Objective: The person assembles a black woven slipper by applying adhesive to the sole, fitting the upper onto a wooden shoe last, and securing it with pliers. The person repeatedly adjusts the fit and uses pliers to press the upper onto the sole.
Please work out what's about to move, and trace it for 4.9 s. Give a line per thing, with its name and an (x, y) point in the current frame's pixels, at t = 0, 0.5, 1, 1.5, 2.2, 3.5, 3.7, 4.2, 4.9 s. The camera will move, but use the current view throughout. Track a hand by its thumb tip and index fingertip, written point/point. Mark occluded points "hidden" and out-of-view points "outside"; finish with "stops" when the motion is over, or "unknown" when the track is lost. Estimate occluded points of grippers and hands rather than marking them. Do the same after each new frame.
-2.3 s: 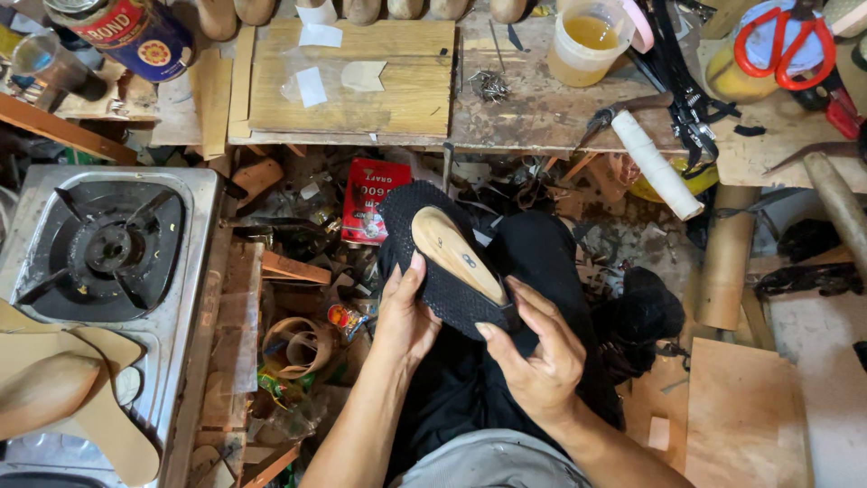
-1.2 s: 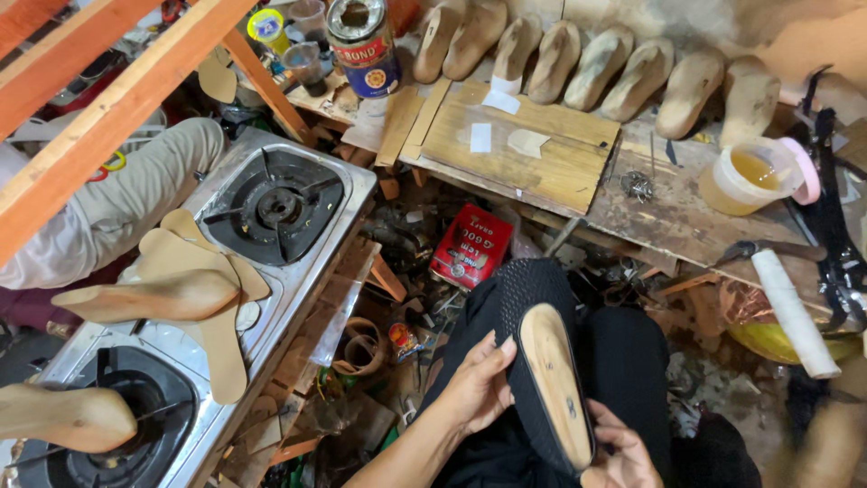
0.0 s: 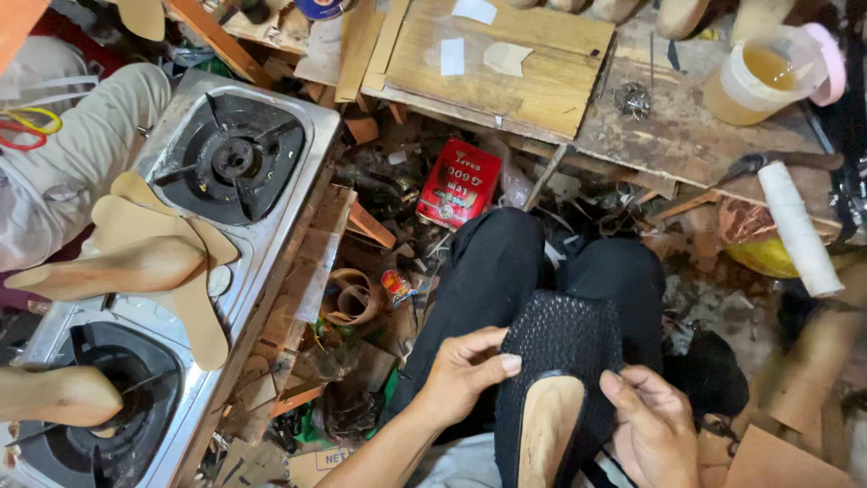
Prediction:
black woven slipper on wooden last: (555, 400) (524, 408) (540, 377) (540, 395) (539, 430) (538, 309) (605, 230) (571, 299) (552, 293)
pliers with white-wrapped handles: hidden hidden hidden hidden hidden (606, 463) (612, 441) (649, 384) (644, 327)
left hand: (514, 363)/(525, 345) (487, 346)/(478, 354) (510, 316)/(501, 325) (508, 335)/(501, 343) (503, 360)/(500, 361) (501, 256)/(545, 268) (585, 261)/(568, 228) (598, 340)/(600, 308) (600, 335)/(599, 305)
right hand: (613, 384)/(616, 379) (583, 377)/(586, 376) (590, 340)/(594, 347) (595, 359)/(600, 363) (597, 391)/(597, 382) (595, 477)/(615, 442) (613, 467)/(627, 428) (637, 396)/(626, 388) (636, 339)/(635, 348)

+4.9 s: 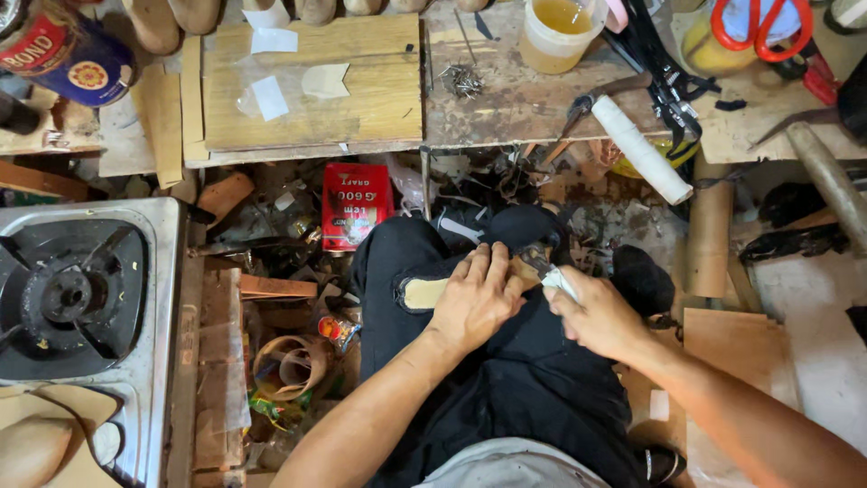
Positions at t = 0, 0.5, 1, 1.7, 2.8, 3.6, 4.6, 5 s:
black woven slipper on wooden last: (463, 282) (472, 282) (474, 280) (460, 288) (469, 266) (475, 274) (488, 268) (481, 266)
pliers with white-wrapped handles: (553, 278) (589, 272) (564, 278) (575, 295) (476, 338) (484, 338) (506, 337) (499, 322)
left hand: (520, 301)/(508, 275) (520, 305)/(509, 280) (519, 305)/(508, 275) (534, 301)/(525, 261) (431, 316)/(418, 294) (439, 328)/(430, 309) (457, 325)/(455, 292) (449, 312)/(446, 283)
right hand: (550, 292)/(554, 300) (580, 268)/(571, 271) (553, 285)/(545, 297) (567, 301)/(556, 313) (473, 345)/(467, 336) (477, 346)/(477, 321) (504, 345)/(490, 336) (490, 329)/(489, 308)

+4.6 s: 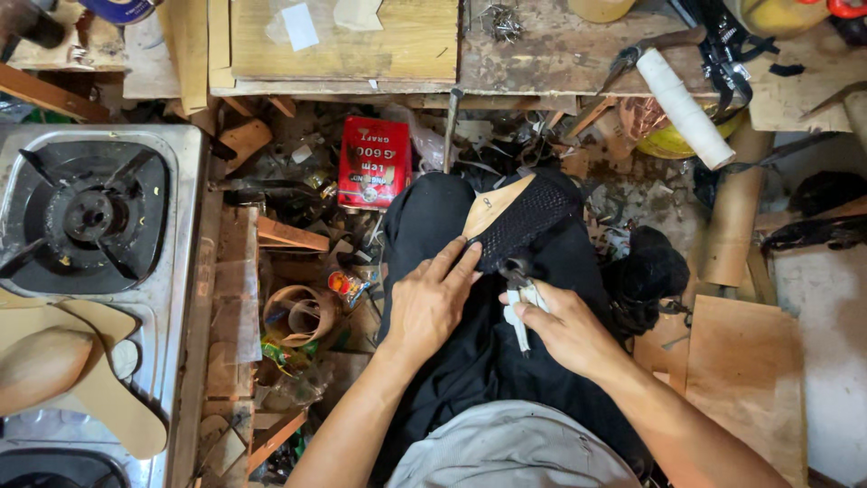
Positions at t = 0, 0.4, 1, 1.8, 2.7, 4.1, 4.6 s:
black woven slipper on wooden last: (512, 224) (505, 221) (509, 218) (501, 216) (519, 251) (481, 245) (510, 254)
pliers with white-wrapped handles: (522, 297) (516, 281) (511, 277) (552, 288) (614, 264) (558, 392) (559, 379)
left hand: (475, 278)/(476, 245) (468, 265)/(468, 235) (480, 252)/(470, 240) (459, 247)/(455, 226) (455, 281)/(463, 238) (433, 213)/(452, 209) (476, 250)/(468, 230)
right hand: (520, 304)/(506, 295) (508, 287)/(508, 266) (515, 288)/(522, 288) (518, 275)/(511, 268) (624, 223)/(591, 239) (569, 412)/(549, 371) (573, 318)/(588, 280)

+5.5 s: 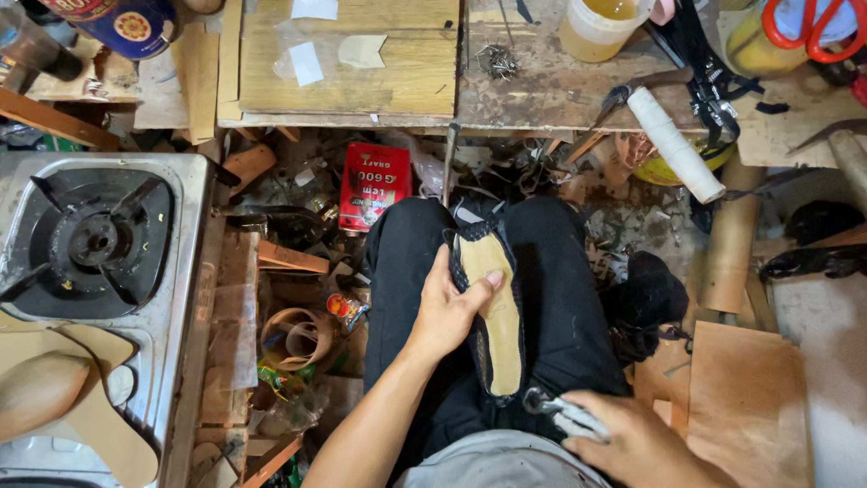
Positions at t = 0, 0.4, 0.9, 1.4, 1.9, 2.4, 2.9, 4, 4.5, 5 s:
black woven slipper on wooden last: (488, 309) (513, 316) (531, 329) (528, 324) (524, 325) (534, 333) (530, 330) (533, 339) stops
pliers with white-wrapped handles: (569, 415) (628, 340) (577, 293) (592, 314) (599, 324) (597, 309) (572, 298) (595, 304) stops
left hand: (496, 276)/(483, 247) (529, 281)/(514, 246) (556, 293)/(540, 240) (549, 293)/(528, 238) (544, 295)/(531, 244) (553, 308)/(536, 246) (549, 304)/(529, 237) (558, 297)/(544, 245) (555, 288)/(554, 245) (558, 290)/(558, 250)
right hand: (572, 445)/(567, 399) (611, 378)/(594, 321) (618, 312)/(571, 259) (591, 333)/(574, 292) (591, 336)/(589, 323) (598, 334)/(578, 289) (612, 327)/(575, 265) (618, 331)/(589, 269) (605, 339)/(593, 282) (609, 336)/(603, 282)

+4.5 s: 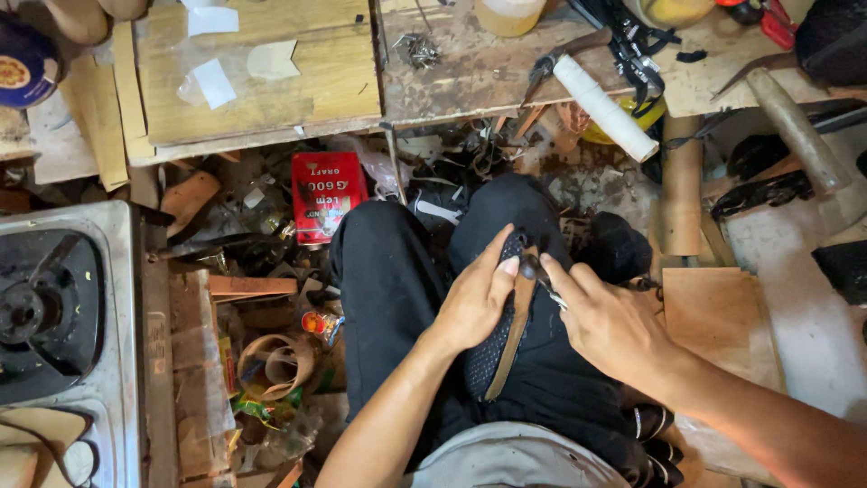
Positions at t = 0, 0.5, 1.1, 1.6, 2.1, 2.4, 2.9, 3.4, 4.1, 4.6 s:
black woven slipper on wooden last: (501, 320) (505, 322) (511, 328) (503, 329) (505, 333) (505, 335) (501, 333) (514, 348) (505, 345) (477, 331)
pliers with white-wrapped handles: (549, 285) (553, 282) (565, 285) (546, 290) (565, 288) (554, 293) (546, 307) (587, 319) (554, 327) (533, 360)
left hand: (513, 268)/(506, 226) (516, 270)/(511, 229) (530, 265)/(522, 234) (519, 259)/(519, 233) (528, 270)/(521, 237) (523, 267)/(522, 238) (513, 271)/(513, 244) (529, 297)/(522, 254) (514, 293)/(518, 259) (458, 283)/(462, 254)
right hand: (570, 309)/(548, 255) (573, 306)/(558, 254) (575, 311)/(564, 260) (554, 317)/(553, 264) (574, 319)/(569, 262) (561, 320)/(563, 265) (554, 330)/(551, 269) (583, 335)/(562, 308) (561, 350)/(554, 298) (540, 377)/(523, 330)

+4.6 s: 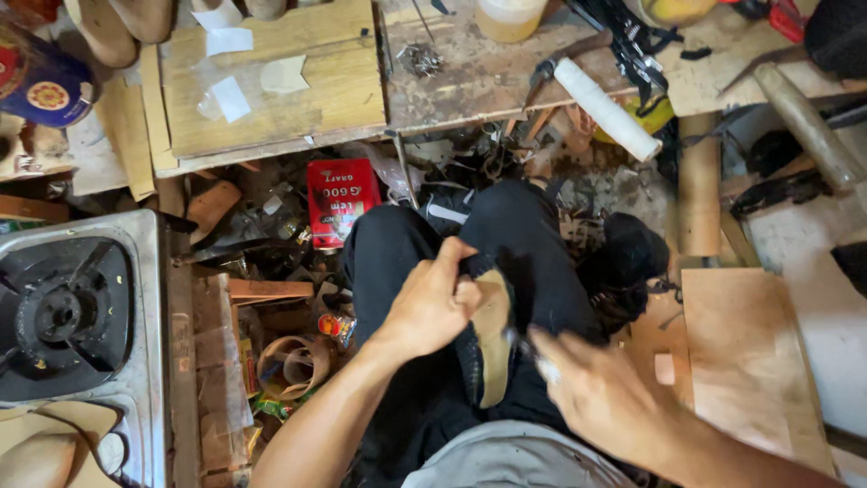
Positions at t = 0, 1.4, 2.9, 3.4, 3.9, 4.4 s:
black woven slipper on wooden last: (484, 332) (484, 313) (486, 313) (471, 315) (453, 306) (465, 311)
pliers with white-wrapped handles: (539, 361) (547, 398) (547, 398) (547, 398) (547, 399) (564, 349)
hammer with white-wrapped handle: (600, 103) (639, 234) (560, 171) (568, 79) (579, 89) (579, 89)
left hand: (464, 285)/(468, 256) (429, 217)/(485, 225) (424, 210)/(483, 209) (468, 235)/(453, 231) (436, 252)/(430, 223) (461, 274)/(450, 240)
right hand: (546, 378)/(530, 331) (572, 268)/(556, 244) (551, 194)/(565, 151) (561, 134)/(567, 92) (541, 400)/(530, 376) (555, 349)/(552, 328)

